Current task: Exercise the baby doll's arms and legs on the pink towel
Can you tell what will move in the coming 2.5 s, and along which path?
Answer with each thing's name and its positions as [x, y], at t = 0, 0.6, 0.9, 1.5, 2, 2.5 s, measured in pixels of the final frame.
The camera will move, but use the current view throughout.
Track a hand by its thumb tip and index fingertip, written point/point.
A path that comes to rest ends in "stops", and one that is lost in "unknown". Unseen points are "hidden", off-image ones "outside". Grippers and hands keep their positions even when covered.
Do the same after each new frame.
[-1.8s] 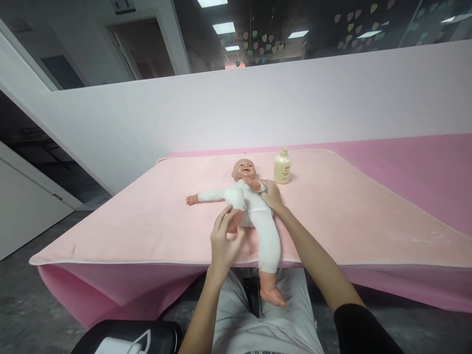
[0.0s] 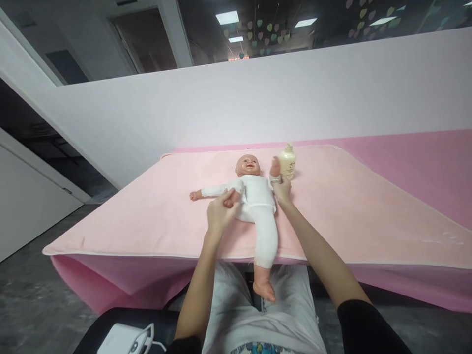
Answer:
left hand: [232, 205]/[231, 190] [229, 269]/[234, 246] [232, 208]/[233, 194] [225, 263]/[227, 242] [229, 215]/[233, 200] [227, 233]/[233, 216]
right hand: [270, 183]/[268, 179] [278, 181]/[281, 179] [276, 181]/[278, 178] unknown

